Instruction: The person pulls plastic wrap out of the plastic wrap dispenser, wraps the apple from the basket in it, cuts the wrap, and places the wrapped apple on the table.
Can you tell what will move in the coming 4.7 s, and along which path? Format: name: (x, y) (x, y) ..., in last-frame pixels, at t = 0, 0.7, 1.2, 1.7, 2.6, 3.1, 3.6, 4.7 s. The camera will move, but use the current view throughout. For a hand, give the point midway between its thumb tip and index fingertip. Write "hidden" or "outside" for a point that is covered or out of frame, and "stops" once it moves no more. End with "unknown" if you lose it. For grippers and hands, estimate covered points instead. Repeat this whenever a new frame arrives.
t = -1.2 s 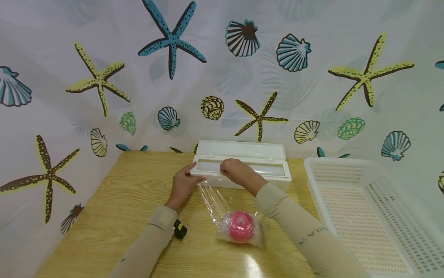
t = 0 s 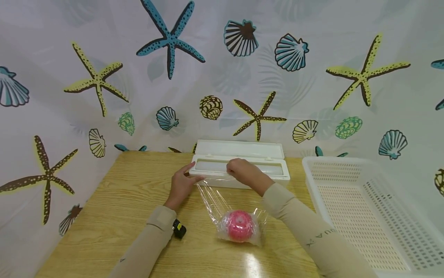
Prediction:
right hand: (233, 170) (238, 170) (240, 170) (243, 170) (250, 171) (253, 171) (256, 172) (263, 172)

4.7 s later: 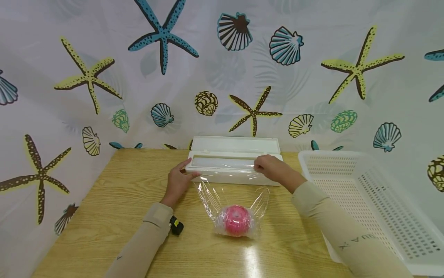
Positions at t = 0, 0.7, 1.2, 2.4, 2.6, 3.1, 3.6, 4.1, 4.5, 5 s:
right hand: (259, 167) (265, 165) (267, 164) (273, 165) stops

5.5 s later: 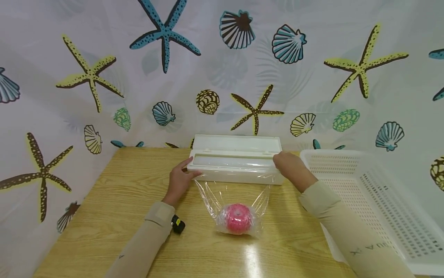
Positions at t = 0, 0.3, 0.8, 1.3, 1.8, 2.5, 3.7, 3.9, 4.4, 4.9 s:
clear plastic wrap sheet: (235, 200) (235, 200) (235, 200) (235, 200) (236, 202) (236, 207) (237, 219) (237, 222) (237, 227) (238, 220)
left hand: (200, 163) (200, 163) (200, 163) (199, 163) (201, 173) (200, 187) (203, 231) (204, 236) (208, 241) (210, 239)
right hand: (278, 164) (277, 167) (272, 171) (271, 169) (271, 174) (272, 186) (268, 231) (268, 234) (261, 239) (262, 234)

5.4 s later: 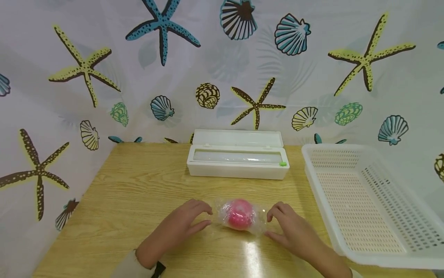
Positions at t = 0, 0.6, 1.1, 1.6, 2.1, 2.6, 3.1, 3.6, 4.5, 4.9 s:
red apple: (240, 214) (241, 215) (241, 214) (242, 213) (246, 210) (246, 207) (248, 205) (249, 203) (242, 205) (245, 203)
clear plastic wrap sheet: (239, 216) (241, 216) (240, 216) (241, 214) (244, 211) (243, 208) (245, 206) (246, 202) stops
left hand: (214, 215) (235, 210) (236, 210) (238, 209) (243, 204) (243, 203) (245, 201) (242, 192) (238, 183) (243, 192)
right hand: (265, 224) (249, 214) (248, 212) (249, 210) (253, 197) (252, 190) (257, 189) (260, 188) (253, 190) (256, 185)

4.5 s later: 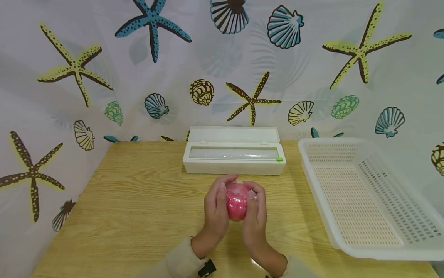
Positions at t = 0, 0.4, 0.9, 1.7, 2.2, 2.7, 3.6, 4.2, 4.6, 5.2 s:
red apple: (237, 202) (240, 199) (239, 203) (231, 195) (229, 198) (232, 194) (234, 195) (233, 193) (237, 192) (239, 196)
clear plastic wrap sheet: (238, 201) (239, 198) (237, 204) (230, 195) (228, 197) (230, 193) (233, 195) (233, 193) (237, 192) (239, 196)
left hand: (232, 179) (238, 188) (242, 204) (229, 181) (231, 182) (230, 179) (230, 184) (226, 173) (231, 173) (241, 192)
right hand: (248, 186) (251, 181) (247, 180) (243, 183) (237, 196) (242, 190) (244, 180) (235, 188) (240, 185) (247, 174)

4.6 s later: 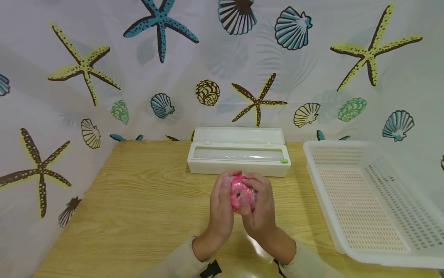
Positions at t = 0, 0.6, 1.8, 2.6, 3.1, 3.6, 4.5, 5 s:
left hand: (236, 174) (247, 193) (238, 178) (245, 194) (245, 190) (235, 173) (242, 192) (241, 189)
right hand: (245, 186) (252, 176) (243, 190) (249, 174) (247, 175) (241, 183) (248, 174) (246, 174)

